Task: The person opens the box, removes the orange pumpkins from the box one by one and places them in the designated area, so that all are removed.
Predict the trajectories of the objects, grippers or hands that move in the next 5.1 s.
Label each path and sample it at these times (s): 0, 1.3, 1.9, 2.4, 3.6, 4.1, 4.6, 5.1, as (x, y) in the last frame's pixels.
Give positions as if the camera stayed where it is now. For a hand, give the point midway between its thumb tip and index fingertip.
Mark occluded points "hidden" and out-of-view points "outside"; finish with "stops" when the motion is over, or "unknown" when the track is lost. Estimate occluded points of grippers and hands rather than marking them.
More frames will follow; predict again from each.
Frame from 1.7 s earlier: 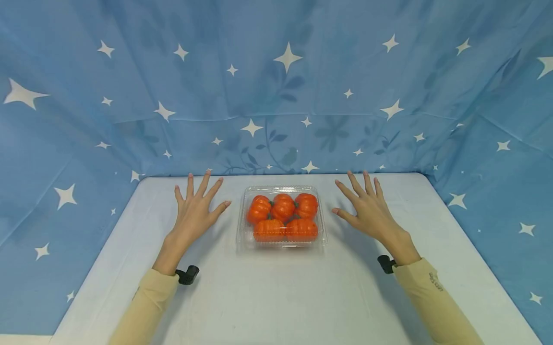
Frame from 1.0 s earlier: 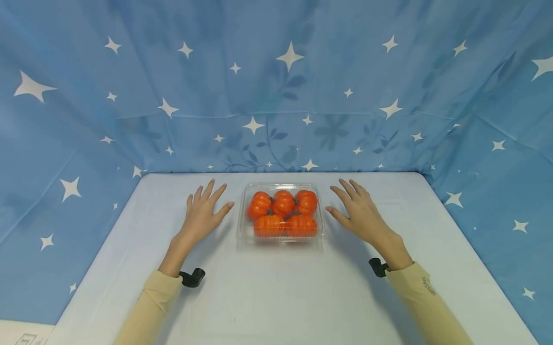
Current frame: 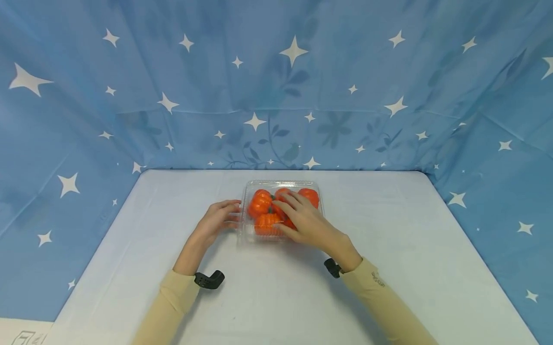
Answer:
right hand: (278, 216) (256, 226) (256, 223) (257, 224) (284, 227) (302, 228) (319, 223) (321, 225)

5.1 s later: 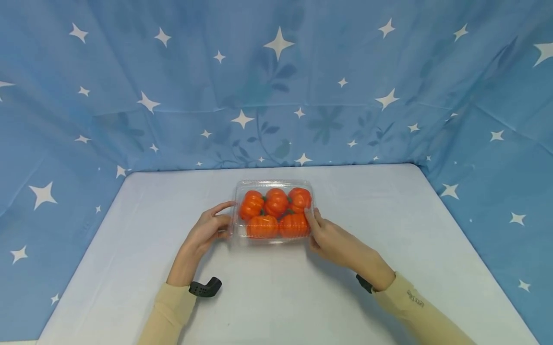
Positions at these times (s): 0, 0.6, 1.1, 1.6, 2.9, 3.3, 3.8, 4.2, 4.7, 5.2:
clear plastic clamshell box: (275, 213) (274, 213) (275, 212) (274, 213) (268, 238) stops
small orange pumpkin: (299, 199) (299, 199) (299, 199) (299, 199) (299, 199) (299, 199) (299, 199) (299, 199) (299, 199) (292, 225)
right hand: (314, 225) (316, 222) (320, 196) (315, 173) (307, 171) (306, 180) (306, 190) (307, 192) (306, 200) (297, 221)

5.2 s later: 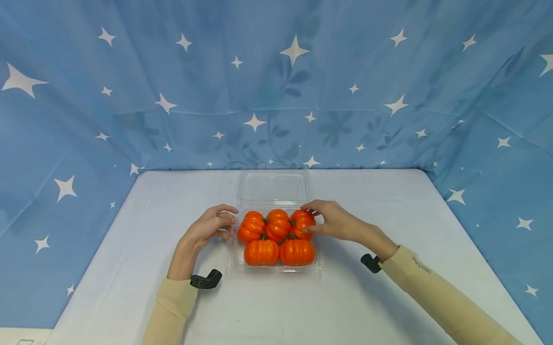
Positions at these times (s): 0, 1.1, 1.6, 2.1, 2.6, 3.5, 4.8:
small orange pumpkin: (302, 224) (303, 223) (305, 221) (309, 219) (313, 217) (333, 199) (330, 197)
right hand: (307, 221) (306, 226) (310, 223) (315, 220) (323, 216) (348, 200) (342, 196)

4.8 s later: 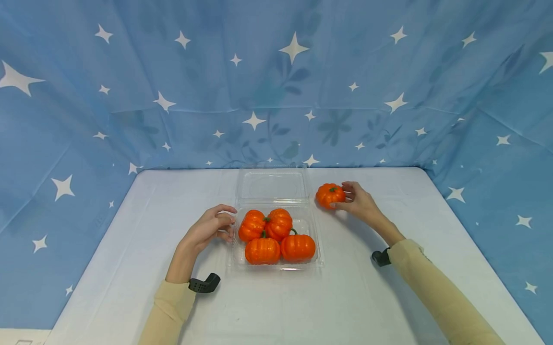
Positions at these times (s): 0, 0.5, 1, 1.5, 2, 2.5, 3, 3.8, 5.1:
small orange pumpkin: (298, 247) (298, 247) (298, 247) (298, 247) (298, 247) (298, 247) (298, 248) (294, 246) (295, 236)
right hand: (342, 195) (341, 197) (342, 197) (344, 198) (330, 210) (311, 230) (299, 240) (295, 246) (300, 236)

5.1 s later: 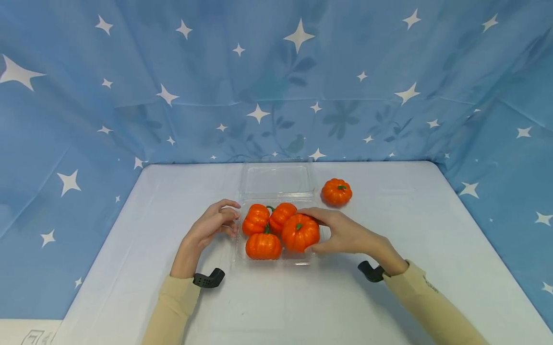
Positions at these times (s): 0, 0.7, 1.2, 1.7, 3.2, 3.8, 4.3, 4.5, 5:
small orange pumpkin: (300, 233) (308, 206) (325, 193) (345, 183) (372, 186) (368, 193) stops
right hand: (306, 233) (317, 206) (334, 194) (353, 183) (381, 187) (377, 194) (376, 195) (377, 194) (376, 182)

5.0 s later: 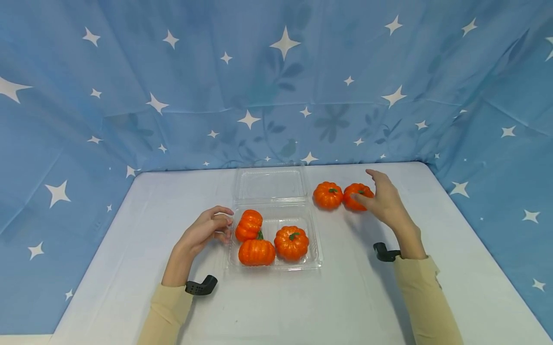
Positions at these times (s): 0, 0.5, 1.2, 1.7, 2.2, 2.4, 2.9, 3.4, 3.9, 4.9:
small orange pumpkin: (291, 243) (291, 243) (291, 243) (291, 243) (290, 243) (289, 243) (291, 237) (300, 225) (315, 215) (336, 216)
right hand: (365, 184) (343, 193) (311, 221) (298, 237) (292, 247) (292, 247) (294, 241) (307, 227) (322, 216) (340, 217)

